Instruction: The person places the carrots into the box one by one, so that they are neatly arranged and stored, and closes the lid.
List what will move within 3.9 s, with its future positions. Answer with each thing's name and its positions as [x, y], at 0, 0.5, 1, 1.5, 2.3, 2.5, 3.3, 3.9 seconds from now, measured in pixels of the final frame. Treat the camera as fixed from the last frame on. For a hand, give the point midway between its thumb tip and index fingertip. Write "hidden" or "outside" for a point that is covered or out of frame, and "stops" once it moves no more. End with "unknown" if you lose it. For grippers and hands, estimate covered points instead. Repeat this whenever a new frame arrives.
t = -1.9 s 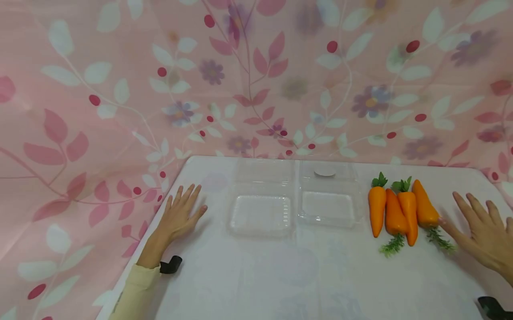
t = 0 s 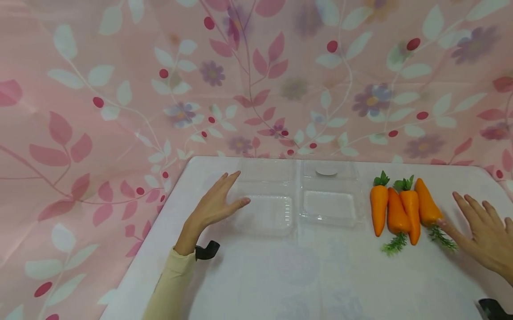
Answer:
plain clear hinged plastic box: [264, 202] [264, 202] [264, 202] [264, 202] [264, 202] [262, 200] [247, 199] [246, 199]
left hand: [242, 186] [253, 186] [269, 188] [288, 188] [308, 194] stops

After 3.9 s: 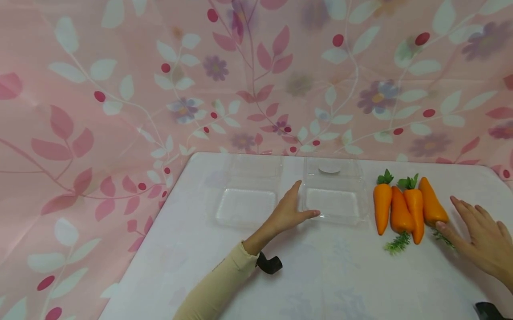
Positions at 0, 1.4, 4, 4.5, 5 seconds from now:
orange carrot with feathery leaves: [432, 204] [432, 204] [463, 212] [467, 222] [464, 222]
right hand: [447, 211] [442, 205] [496, 218] [490, 210] [493, 210]

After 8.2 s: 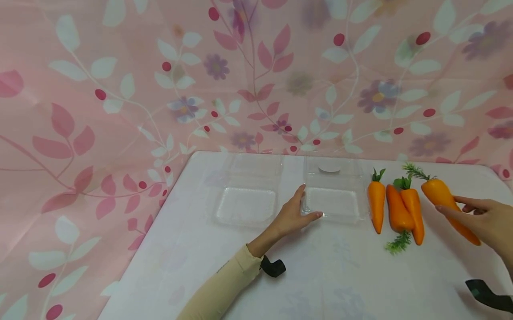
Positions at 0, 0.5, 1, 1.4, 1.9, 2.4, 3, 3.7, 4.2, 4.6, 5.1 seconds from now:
orange carrot with feathery leaves: [447, 205] [426, 200] [401, 198] [386, 194] [364, 190] [347, 188] [336, 193] [330, 202] stops
right hand: [455, 206] [430, 202] [404, 199] [387, 195] [364, 191] [344, 188] [330, 193] [326, 200] [327, 201] [327, 203] [330, 199]

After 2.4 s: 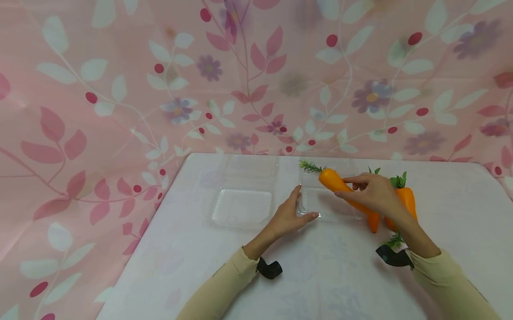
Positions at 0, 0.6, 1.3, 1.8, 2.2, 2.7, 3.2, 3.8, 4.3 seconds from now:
orange carrot with feathery leaves: [341, 188] [331, 194] [325, 202] [324, 203] [324, 204] [325, 202] stops
right hand: [339, 188] [325, 193] [321, 201] [322, 201] [323, 203] [325, 200] [331, 196] [349, 193] [367, 193]

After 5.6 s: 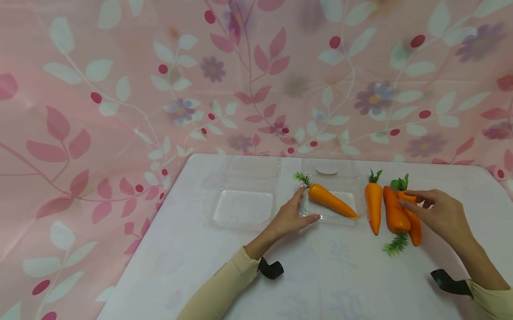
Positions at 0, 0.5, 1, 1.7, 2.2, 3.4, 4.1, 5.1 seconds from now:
orange carrot with broad leaves: [412, 214] [411, 213] [415, 214] [420, 211] [417, 200] [366, 185] [345, 186] [333, 192]
right hand: [405, 201] [413, 205] [417, 209] [425, 210] [418, 199] [364, 186] [339, 185] [330, 192]

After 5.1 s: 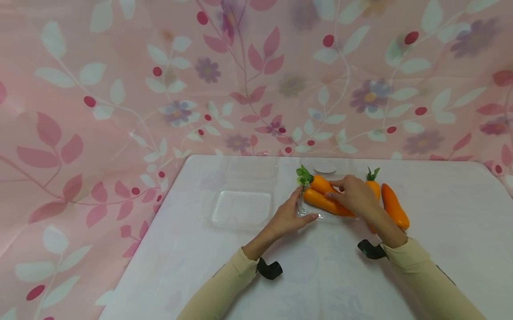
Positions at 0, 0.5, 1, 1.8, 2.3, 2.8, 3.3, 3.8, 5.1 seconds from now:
right hand: [327, 191] [326, 197] [330, 194] [347, 175] [352, 168] [353, 171] [355, 173] [356, 169] [369, 168]

